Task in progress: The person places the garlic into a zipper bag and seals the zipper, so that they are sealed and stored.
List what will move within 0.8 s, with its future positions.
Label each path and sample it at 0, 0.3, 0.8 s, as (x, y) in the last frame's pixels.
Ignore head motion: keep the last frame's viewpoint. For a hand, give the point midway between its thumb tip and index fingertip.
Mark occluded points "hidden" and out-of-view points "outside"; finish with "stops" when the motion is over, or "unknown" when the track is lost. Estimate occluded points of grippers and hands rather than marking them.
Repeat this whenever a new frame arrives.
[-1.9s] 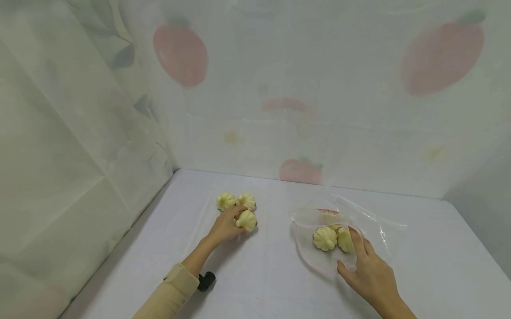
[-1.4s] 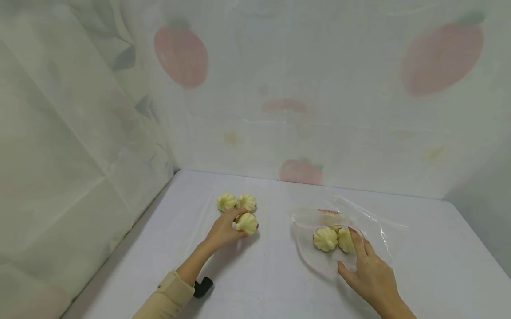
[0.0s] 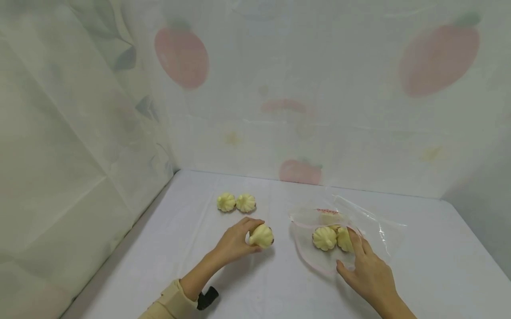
garlic bulb: (263, 236) (268, 238) (274, 245)
left hand: (257, 237) (263, 241) (268, 246)

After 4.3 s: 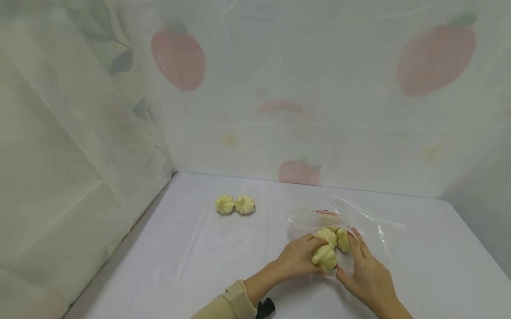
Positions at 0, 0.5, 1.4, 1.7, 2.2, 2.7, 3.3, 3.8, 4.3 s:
garlic bulb: (325, 258) (333, 257) (339, 258) (341, 255) (343, 253) (345, 252) (345, 251) (341, 249) (341, 249)
left hand: (320, 260) (327, 259) (331, 258) (333, 254) (338, 255) (339, 251) (337, 249) (327, 252) (312, 254)

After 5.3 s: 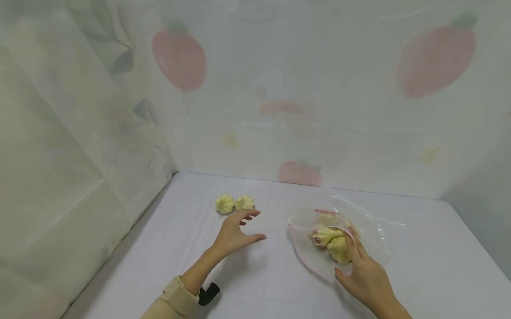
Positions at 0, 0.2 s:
left hand: (257, 226) (242, 217)

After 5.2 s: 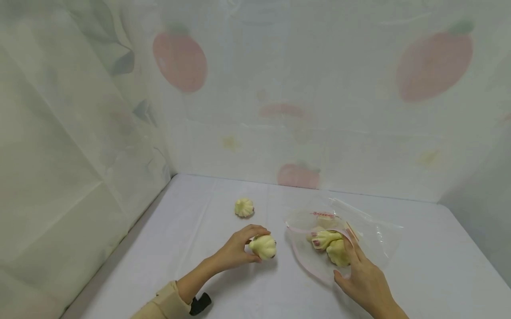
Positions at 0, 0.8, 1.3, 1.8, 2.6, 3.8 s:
garlic bulb: (263, 246) (290, 259) (304, 258) (311, 257) (322, 259) (330, 260)
left hand: (260, 249) (288, 262) (301, 262) (310, 260) (317, 261) (325, 261)

